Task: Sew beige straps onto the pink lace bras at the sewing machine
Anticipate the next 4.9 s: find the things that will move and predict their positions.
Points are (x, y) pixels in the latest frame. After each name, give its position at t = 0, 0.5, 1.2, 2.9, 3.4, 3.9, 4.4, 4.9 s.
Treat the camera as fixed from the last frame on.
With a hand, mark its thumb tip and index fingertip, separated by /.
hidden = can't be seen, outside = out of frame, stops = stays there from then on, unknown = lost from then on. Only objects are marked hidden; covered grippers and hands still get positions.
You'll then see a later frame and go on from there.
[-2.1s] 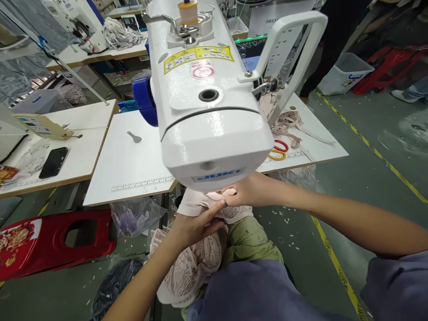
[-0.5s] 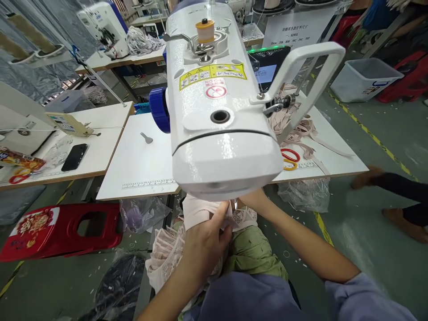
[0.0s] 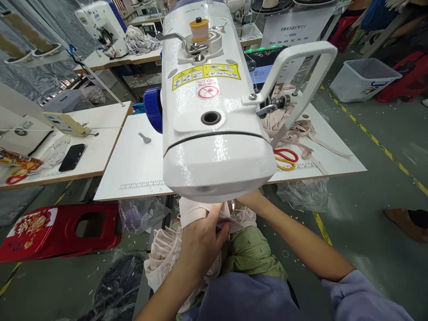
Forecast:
red and yellow scissors: (284, 159) (284, 159) (284, 159) (284, 159) (276, 178) (266, 206) (248, 252) (247, 259)
pink lace bra: (209, 210) (209, 212) (207, 210) hidden (249, 227) (227, 229) stops

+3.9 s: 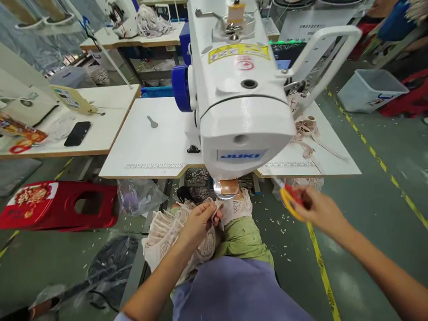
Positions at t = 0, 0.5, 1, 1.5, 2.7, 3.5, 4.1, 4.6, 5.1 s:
red and yellow scissors: (263, 199) (247, 229) (248, 234) (246, 228) (287, 150) stops
pink lace bra: (229, 210) (228, 211) (226, 211) (226, 208) (229, 215) (229, 204) (221, 189) (218, 189) (225, 190)
left hand: (222, 203)/(219, 212) (223, 209)/(221, 218) (223, 204)/(219, 216) (221, 206)/(219, 217) (233, 208)/(230, 221) (248, 261)/(223, 206) (231, 210)/(226, 186) (229, 209)/(225, 185) (225, 210)/(218, 184)

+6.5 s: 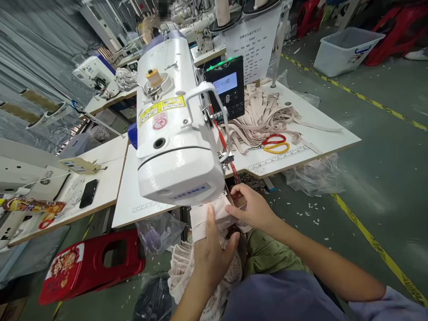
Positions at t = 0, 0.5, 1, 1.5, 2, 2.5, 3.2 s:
pink lace bra: (215, 217) (259, 211) (251, 216) (246, 221) (246, 222) (248, 215) (248, 215)
pink lace bra: hidden (200, 285) (200, 285) (202, 286) (201, 271) (266, 284) (265, 255)
left hand: (231, 230)/(208, 206) (244, 279)/(244, 261) (184, 303)/outside (185, 297)/(182, 319) (208, 279)/(207, 292) (247, 258)/(248, 258) (257, 231)/(258, 233)
right hand: (226, 205)/(232, 197) (306, 182)/(306, 185) (236, 223)/(234, 214) (251, 226)/(251, 218) (254, 215)/(254, 212) unknown

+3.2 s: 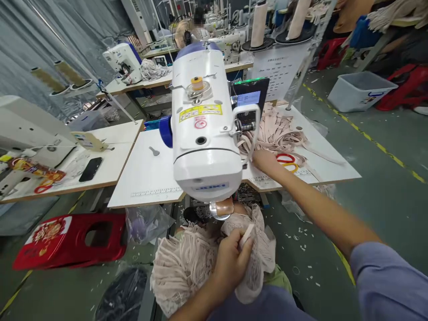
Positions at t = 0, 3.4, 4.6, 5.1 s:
pink lace bra: (254, 263) (227, 226) (230, 224) (224, 224)
left hand: (250, 239)/(251, 241) (213, 212)/(216, 214) (215, 213)/(221, 210) (208, 213)/(213, 210)

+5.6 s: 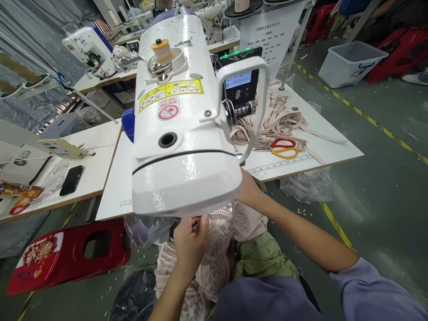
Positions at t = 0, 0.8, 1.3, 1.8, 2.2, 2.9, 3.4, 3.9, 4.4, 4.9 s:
pink lace bra: (224, 232) (230, 228) (297, 244) (245, 237) (246, 262) (240, 270) (239, 269) (240, 265) (240, 269) (240, 262)
beige strap: hidden hidden (307, 192) (311, 202) (246, 242) (238, 251) (235, 250) (231, 249) (228, 248) (233, 239)
right hand: (217, 182)/(216, 182) (218, 185)/(216, 182) (317, 177)/(324, 184) (353, 164)/(343, 174) (251, 248)/(256, 247) (239, 253)/(239, 256) (238, 274)/(236, 280) (235, 260)/(234, 271) (234, 258)/(230, 266) (237, 235)/(241, 245)

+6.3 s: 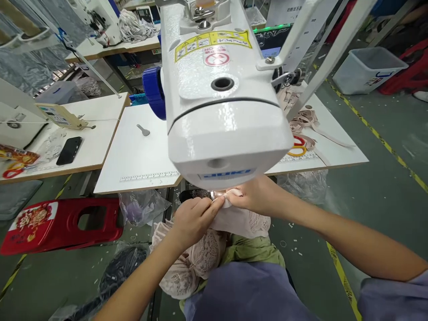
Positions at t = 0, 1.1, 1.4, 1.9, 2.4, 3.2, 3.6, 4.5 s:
pink lace bra: (239, 219) (243, 214) (243, 210) (243, 210) (238, 211) (204, 254) (224, 237) (241, 233)
beige strap: (227, 197) hidden hidden hidden hidden (203, 215) (215, 217) (227, 207)
left hand: (208, 207)/(223, 198) (215, 205)/(223, 194) (216, 203)/(222, 195) (214, 206)/(224, 197) (214, 203)/(219, 193) (191, 227)/(196, 237) (205, 216)/(205, 221) (220, 213)/(216, 224)
right hand: (232, 192)/(242, 201) (236, 186)/(228, 188) (234, 184)/(219, 180) (235, 185)/(222, 177) (235, 188)/(227, 173) (206, 243)/(195, 228) (212, 217)/(212, 216) (246, 194)/(238, 194)

